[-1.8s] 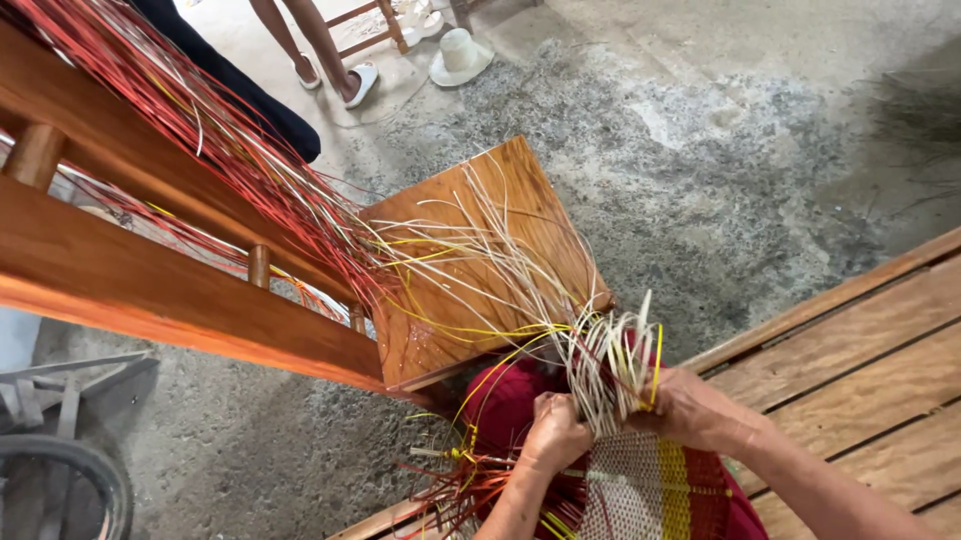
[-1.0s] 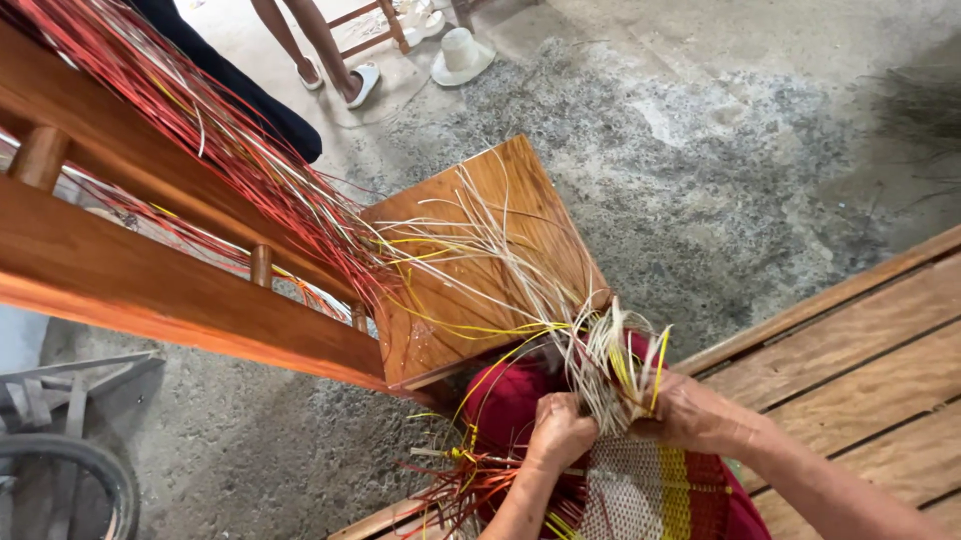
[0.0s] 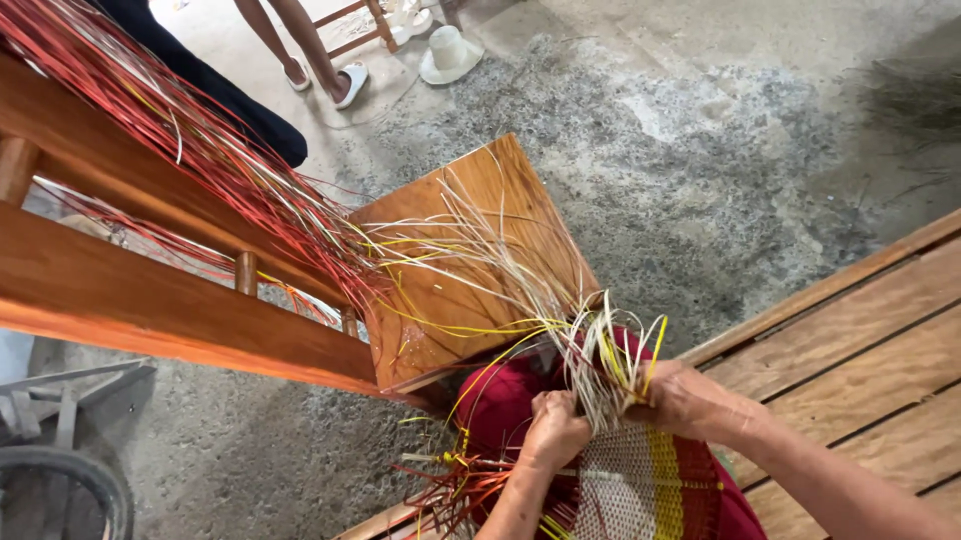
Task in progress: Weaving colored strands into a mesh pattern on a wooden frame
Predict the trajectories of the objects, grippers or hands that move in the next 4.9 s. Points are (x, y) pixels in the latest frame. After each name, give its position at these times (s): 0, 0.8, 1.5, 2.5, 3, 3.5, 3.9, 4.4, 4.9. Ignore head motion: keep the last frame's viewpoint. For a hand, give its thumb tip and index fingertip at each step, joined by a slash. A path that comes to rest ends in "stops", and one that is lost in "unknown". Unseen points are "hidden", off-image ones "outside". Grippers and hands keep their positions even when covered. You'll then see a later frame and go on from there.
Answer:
left hand: (572, 418)/(576, 414) (565, 410)/(568, 417) (587, 417)/(594, 417) (579, 425)/(575, 423) (577, 416)/(577, 420) (575, 414)/(572, 414) (562, 401)/(566, 413) (579, 421)/(573, 412) (595, 402)/(586, 414)
right hand: (623, 414)/(625, 407) (627, 421)/(615, 402) (613, 404)/(619, 395) (608, 399)/(614, 387) (624, 416)/(609, 395) (620, 402)/(621, 396) (621, 411)/(611, 399) (610, 393)/(623, 387) (624, 410)/(621, 404)

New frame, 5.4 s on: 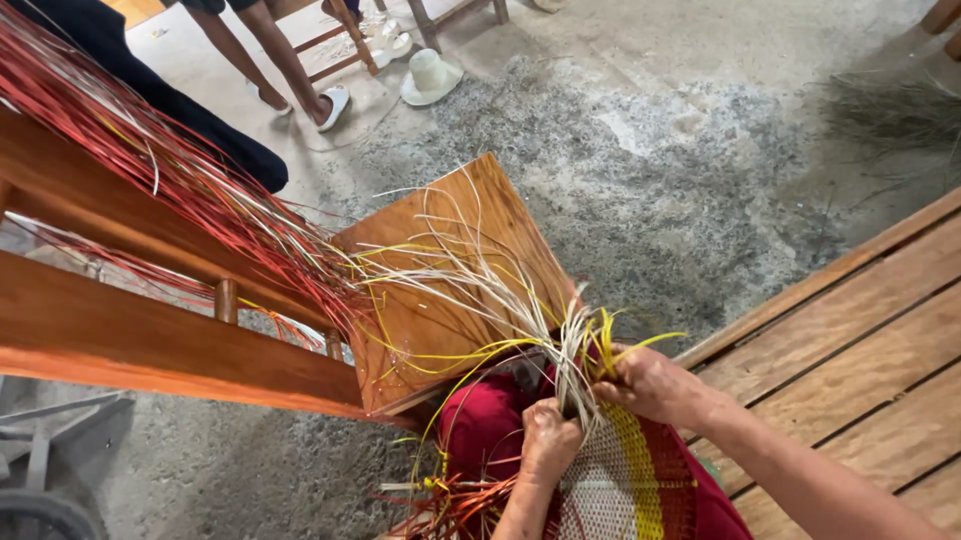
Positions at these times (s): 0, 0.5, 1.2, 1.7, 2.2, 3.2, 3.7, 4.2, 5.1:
woven mesh of white, yellow and red strands: (611, 453) (612, 458) (603, 465) (604, 475) (602, 473) (605, 468) (605, 464) (608, 471) (595, 457)
left hand: (579, 423)/(575, 426) (584, 410)/(574, 421) (586, 417)/(574, 418) (577, 399)/(576, 397) (547, 377)/(545, 367) (540, 387)/(545, 369) (550, 377)/(547, 377) (525, 364)/(518, 363) (497, 355)/(501, 341)
right hand: (594, 392)/(611, 397) (605, 426)/(610, 424) (572, 424)/(571, 419) (598, 445)/(601, 443) (619, 469)/(620, 467) (652, 478)/(619, 499) (628, 451)/(591, 418) (709, 499)/(693, 488) unknown

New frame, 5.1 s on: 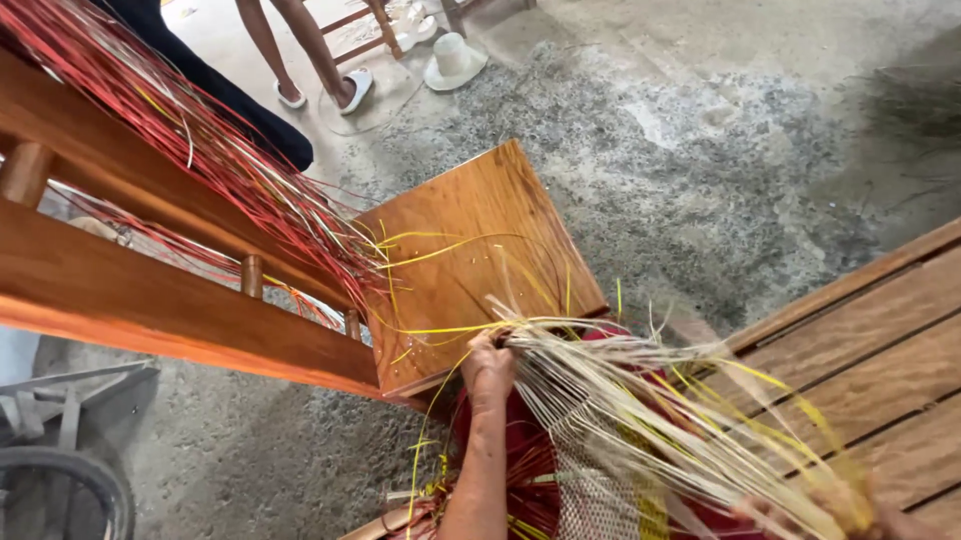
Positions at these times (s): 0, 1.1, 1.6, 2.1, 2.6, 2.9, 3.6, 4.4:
woven mesh of white, yellow and red strands: (610, 453) (611, 451) (611, 453) (618, 462) (628, 474) (624, 477) (647, 484) (646, 476)
left hand: (514, 346)/(519, 333) (490, 324)/(492, 310) (460, 318)/(469, 327) (464, 347)/(447, 335) (595, 392)/(596, 391) (597, 400)/(591, 387) (657, 401)/(635, 413) (646, 407)/(634, 415)

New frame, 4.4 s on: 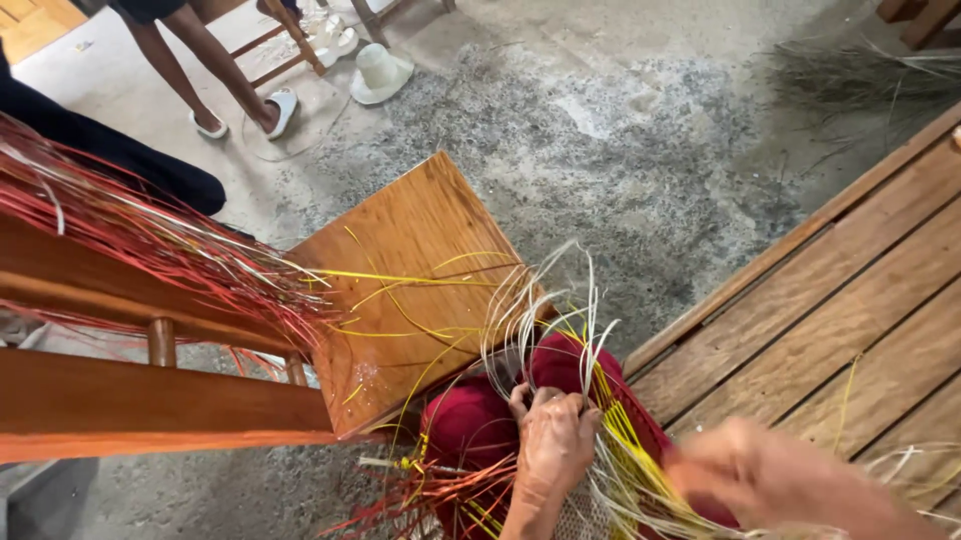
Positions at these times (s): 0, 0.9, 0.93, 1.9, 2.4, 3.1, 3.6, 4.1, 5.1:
left hand: (598, 411)/(589, 419) (595, 416)/(585, 423) (594, 417)/(585, 423) (594, 426)/(588, 431) (592, 427)/(587, 435) (593, 424)/(582, 440) (591, 429)/(591, 438) (592, 427)/(587, 435) (594, 419)/(587, 431)

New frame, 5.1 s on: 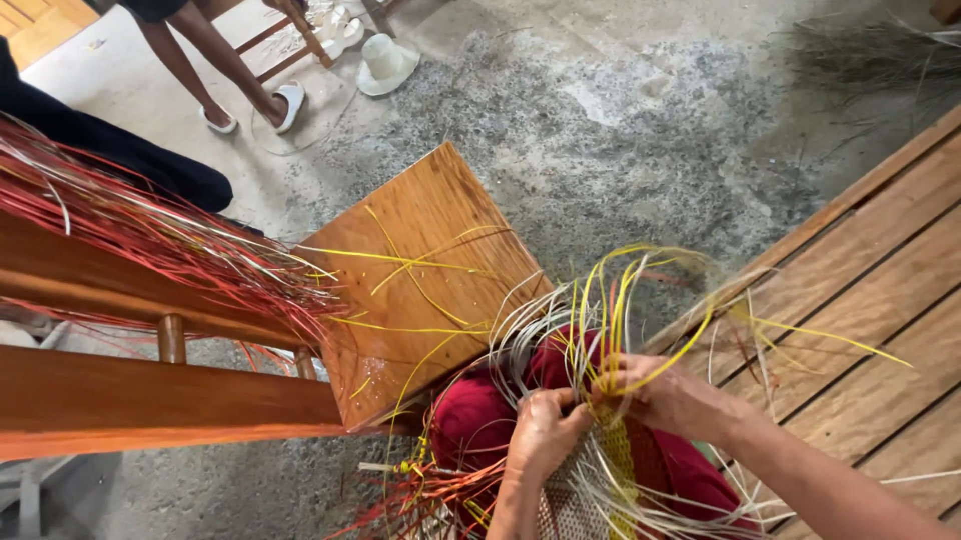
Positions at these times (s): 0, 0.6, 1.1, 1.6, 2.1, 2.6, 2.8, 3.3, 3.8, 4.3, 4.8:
left hand: (594, 407)/(587, 419) (589, 408)/(587, 406) (583, 409)/(591, 403) (576, 401)/(582, 392) (585, 414)/(588, 416) (579, 410)/(587, 408) (583, 409)/(590, 399) (591, 405)/(595, 400) (577, 405)/(581, 413) (583, 404)/(580, 408) (577, 397)/(583, 402)
right hand: (607, 405)/(595, 403) (611, 400)/(607, 397) (602, 407)/(594, 406) (592, 410)/(584, 404) (581, 387)/(579, 382) (614, 397)/(610, 395) (593, 394)/(603, 390) (574, 399)/(559, 392) (594, 405)/(582, 402) (582, 375)/(593, 371) (603, 413)/(595, 407)

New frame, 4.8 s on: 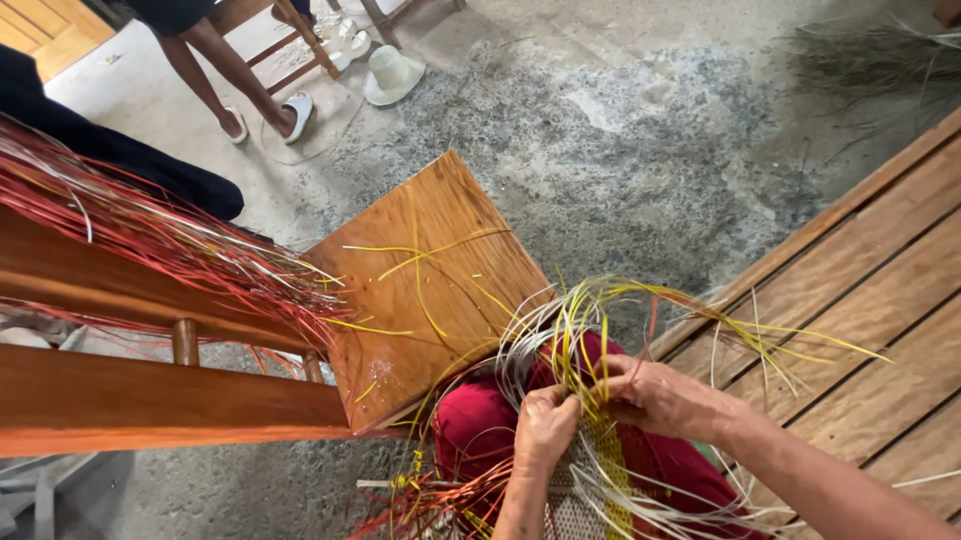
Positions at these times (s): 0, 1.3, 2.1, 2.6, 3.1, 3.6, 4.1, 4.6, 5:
right hand: (604, 415)/(596, 409) (592, 392)/(591, 393) (600, 396)/(596, 387) (587, 382)/(601, 380) (595, 386)/(608, 393) (592, 391)/(587, 389) (598, 388)/(611, 396) (594, 378)/(605, 386) (585, 380)/(578, 381)

